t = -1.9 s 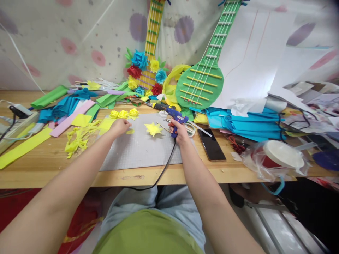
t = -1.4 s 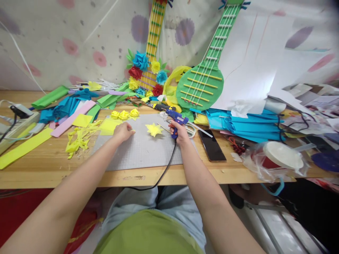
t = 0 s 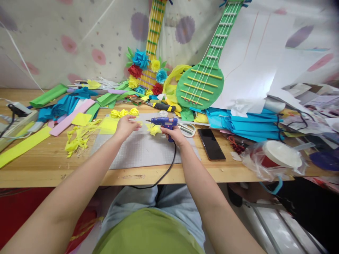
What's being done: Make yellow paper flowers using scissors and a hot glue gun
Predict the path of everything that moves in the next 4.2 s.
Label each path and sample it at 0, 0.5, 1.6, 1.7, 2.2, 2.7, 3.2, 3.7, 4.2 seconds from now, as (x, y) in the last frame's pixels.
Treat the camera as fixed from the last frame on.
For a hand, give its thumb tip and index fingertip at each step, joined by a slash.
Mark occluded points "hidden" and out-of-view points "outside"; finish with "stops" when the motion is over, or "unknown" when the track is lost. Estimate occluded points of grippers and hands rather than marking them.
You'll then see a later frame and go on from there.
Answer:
blue hot glue gun: (166, 123) (165, 125) (165, 124) (165, 124) (170, 121) (174, 120) stops
small yellow paper petal: (140, 124) (141, 123) (143, 125) (143, 124) (145, 124) (148, 120) (152, 122) hidden hidden
left hand: (141, 124)/(136, 119) (142, 125)/(135, 119) (143, 127)/(137, 121) (143, 126)/(137, 122) (144, 130)/(143, 124) (149, 120)/(147, 120) (152, 124)/(151, 120) (152, 125)/(151, 117) (156, 124)/(151, 117)
right hand: (161, 128)/(163, 130) (158, 130)/(161, 130) (159, 129)/(162, 129) (159, 129)/(162, 130) (164, 125)/(166, 127) (168, 121)/(170, 124) stops

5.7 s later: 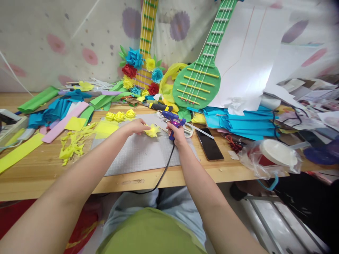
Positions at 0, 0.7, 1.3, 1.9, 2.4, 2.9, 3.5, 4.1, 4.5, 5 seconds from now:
blue hot glue gun: (173, 121) (170, 123) (167, 124) (167, 124) (167, 124) (166, 124) (166, 125) (166, 124) (159, 129) (158, 129)
pointed yellow paper flower: (152, 131) (136, 135) (132, 148) stops
small yellow paper petal: (129, 133) (129, 133) (130, 132) (131, 132) (130, 132) (127, 132) (126, 128) (136, 125) stops
left hand: (151, 130)/(147, 126) (130, 129)/(129, 127) (124, 124)/(127, 131) (130, 136)/(127, 131) (130, 137)/(126, 134) (129, 133)/(124, 133) (130, 125)/(125, 126) (135, 128)/(136, 124) (135, 128)/(133, 123) (135, 127)/(132, 123)
right hand: (168, 123)/(168, 127) (164, 126)/(164, 128) (161, 128)/(162, 129) (161, 127)/(162, 130) (161, 128)/(162, 129) (160, 128)/(161, 130) (160, 128)/(161, 130) (159, 128)/(160, 131) (154, 134)/(156, 135) (154, 135)/(156, 135)

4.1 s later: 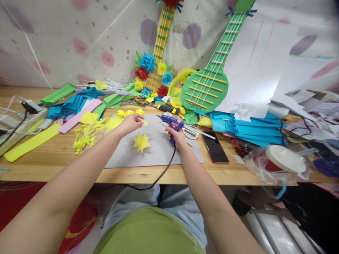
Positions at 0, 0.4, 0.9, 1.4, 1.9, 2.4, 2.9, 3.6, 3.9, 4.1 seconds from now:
blue hot glue gun: (174, 123) (166, 127) (165, 128) (166, 127) (171, 125) (175, 122) (156, 126) (171, 123) (176, 122) (179, 122)
pointed yellow paper flower: (141, 143) (141, 143) (141, 143) (141, 143) (141, 143) (141, 143) (142, 142) (154, 132) stops
small yellow paper petal: (145, 123) (145, 125) (145, 124) (146, 125) (147, 125) (136, 123) (135, 122) (145, 123) stops
left hand: (144, 125)/(145, 122) (144, 125)/(142, 120) (144, 125)/(142, 120) (144, 125)/(142, 123) (147, 128)/(146, 124) (141, 123)/(137, 124) (136, 123)/(132, 123) (146, 124)/(141, 125) stops
right hand: (167, 127)/(167, 130) (161, 132)/(163, 134) (161, 133)/(162, 134) (162, 132)/(163, 133) (165, 129)/(166, 132) (167, 127)/(168, 127) (147, 136)/(152, 132) (162, 127)/(166, 127) (168, 124)/(171, 125) (170, 123)/(173, 124)

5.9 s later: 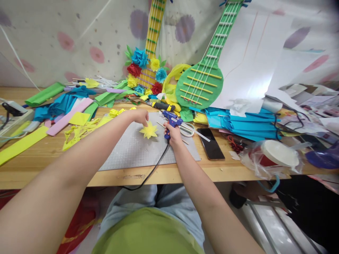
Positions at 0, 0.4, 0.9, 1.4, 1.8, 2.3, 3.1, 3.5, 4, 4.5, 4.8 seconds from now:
left hand: (147, 127)/(148, 123) (147, 127)/(148, 122) (147, 123)/(147, 121) (150, 124)/(149, 123) (146, 120)/(142, 117) (145, 122)/(142, 119) (149, 127)/(145, 119) (150, 123)/(144, 120) (148, 125)/(146, 119) (151, 125)/(146, 120) (150, 127)/(146, 121)
right hand: (164, 123)/(167, 124) (164, 122)/(167, 124) (164, 123)/(167, 124) (158, 125)/(164, 126) stops

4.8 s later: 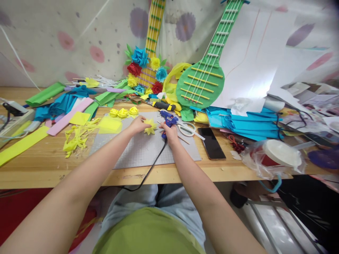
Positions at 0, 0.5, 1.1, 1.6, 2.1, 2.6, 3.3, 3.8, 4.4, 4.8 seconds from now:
blue hot glue gun: (169, 119) (171, 119) (166, 114) (162, 111) stops
pointed yellow paper flower: (150, 127) (149, 126) (142, 125) (142, 125) (142, 125) (142, 125) (141, 126) (136, 124) (140, 131) (141, 131)
left hand: (150, 127)/(146, 121) (145, 118)/(141, 117) (130, 122)/(131, 123) (126, 122)/(129, 126) (129, 123)/(130, 123) (125, 123)/(127, 123) (147, 134)/(142, 125) (132, 124)/(130, 125) (138, 129)/(138, 125) (145, 136)/(146, 122)
right hand: (161, 123)/(163, 124) (163, 123)/(165, 124) (162, 119)/(165, 117) (159, 118)/(161, 114) (159, 118)/(161, 113) (162, 123)/(165, 116) (165, 124)/(169, 118) stops

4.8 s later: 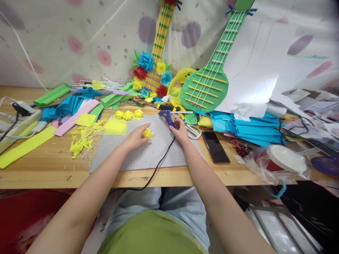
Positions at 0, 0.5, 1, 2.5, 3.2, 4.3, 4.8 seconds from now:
pointed yellow paper flower: (147, 133) (147, 132) (146, 131) (149, 115) stops
left hand: (150, 139)/(151, 125) (148, 137)/(151, 127) (148, 135)/(149, 125) (119, 120)/(119, 121) (118, 130)/(117, 130) (104, 122)/(104, 119) (45, 140)/(38, 138)

